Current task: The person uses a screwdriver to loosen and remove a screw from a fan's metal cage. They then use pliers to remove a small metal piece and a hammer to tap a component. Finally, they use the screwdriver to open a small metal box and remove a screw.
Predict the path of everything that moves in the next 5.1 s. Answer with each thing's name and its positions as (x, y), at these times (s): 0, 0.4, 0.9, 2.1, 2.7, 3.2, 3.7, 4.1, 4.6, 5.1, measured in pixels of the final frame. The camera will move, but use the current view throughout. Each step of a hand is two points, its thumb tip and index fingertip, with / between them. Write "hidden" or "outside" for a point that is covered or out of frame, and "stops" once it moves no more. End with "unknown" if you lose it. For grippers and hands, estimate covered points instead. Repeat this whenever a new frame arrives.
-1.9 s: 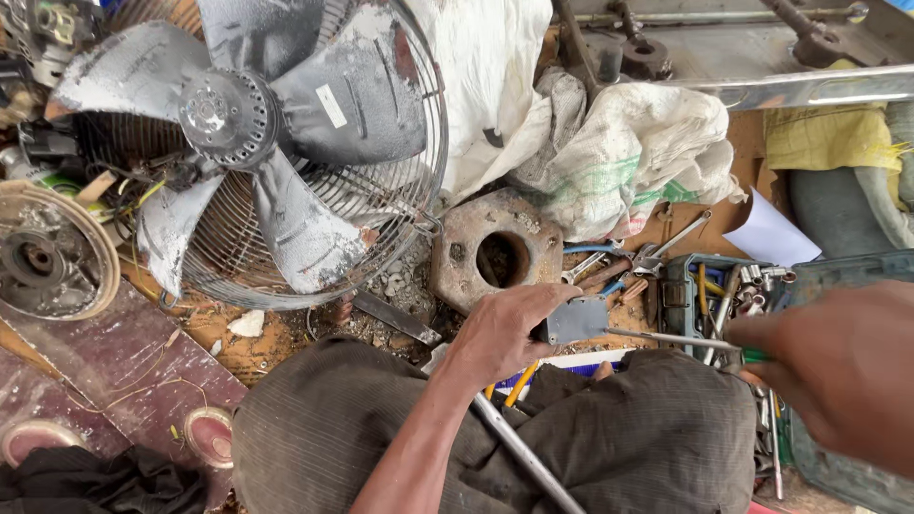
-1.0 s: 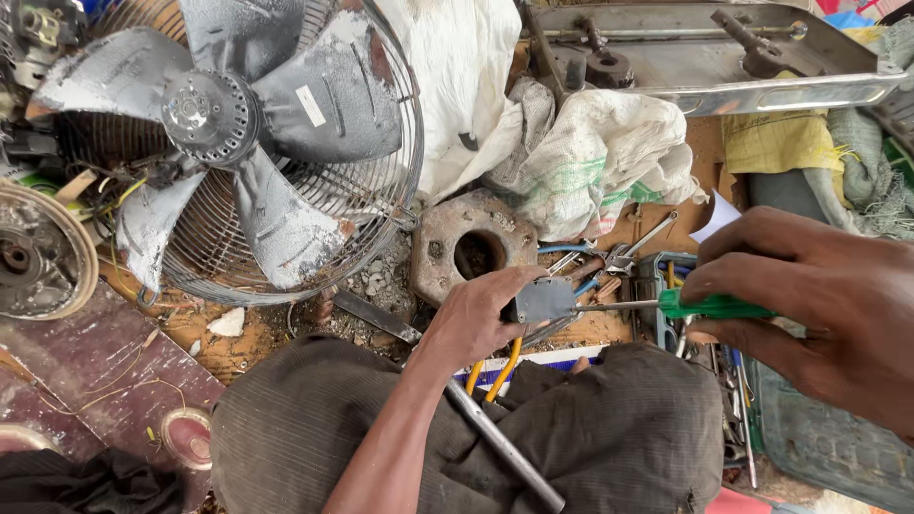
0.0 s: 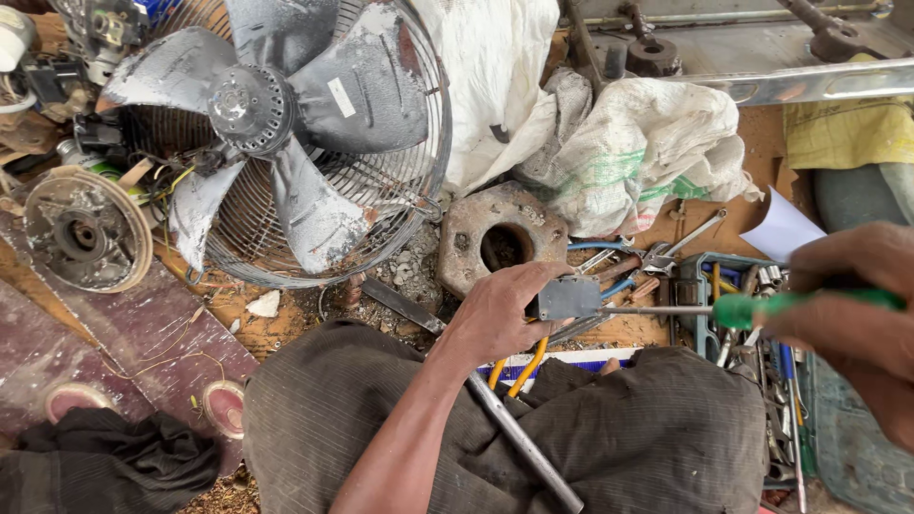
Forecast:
green-handled screwdriver: (721, 310) (729, 308) (730, 303) (724, 310) (766, 321) (760, 358) (705, 312) (792, 390) (763, 328) (730, 302)
left hand: (565, 328)/(568, 269) (577, 333)/(587, 279) (599, 335)/(600, 302) (597, 327)/(603, 301) (601, 323)/(599, 305) (400, 346)/(394, 329) (181, 475)/(145, 469) (610, 309)/(566, 246) (592, 331)/(613, 290) (593, 333)/(610, 301)
right hand: (778, 347)/(776, 310) (681, 312)/(713, 286) (668, 298)/(689, 274) (654, 307)/(671, 286) (693, 314)/(707, 298) (694, 339)/(700, 341) (738, 313)/(724, 295) (823, 383)/(800, 361) (789, 327)/(775, 317) (759, 300)/(755, 290)

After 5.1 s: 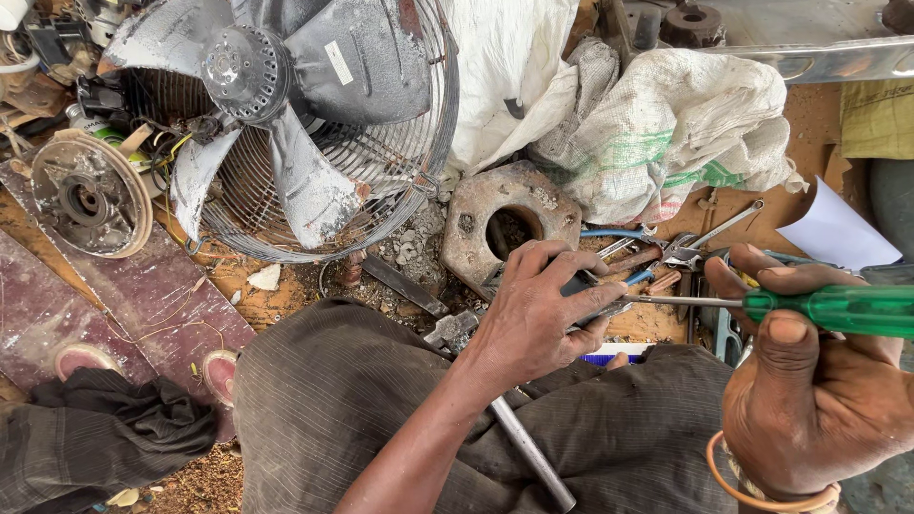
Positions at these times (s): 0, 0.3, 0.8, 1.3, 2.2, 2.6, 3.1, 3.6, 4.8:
green-handled screwdriver: (751, 304) (762, 309) (768, 352) (777, 339) (781, 305) (782, 307) (801, 331) (807, 311) (759, 310)
left hand: (599, 327)/(619, 294) (600, 330)/(613, 277) (610, 346)/(607, 286) (611, 351)/(609, 290) (605, 349)/(610, 288) (603, 355)/(610, 288) (601, 348)/(610, 287) (602, 351)/(614, 290) (603, 322)/(610, 299)
right hand: (785, 304)/(782, 293) (815, 333)/(806, 319) (863, 371)/(845, 393) (877, 340)/(867, 355) (886, 310)/(883, 306) (886, 296)/(884, 284) (886, 320)/(890, 296) outside (698, 301)/(732, 275)

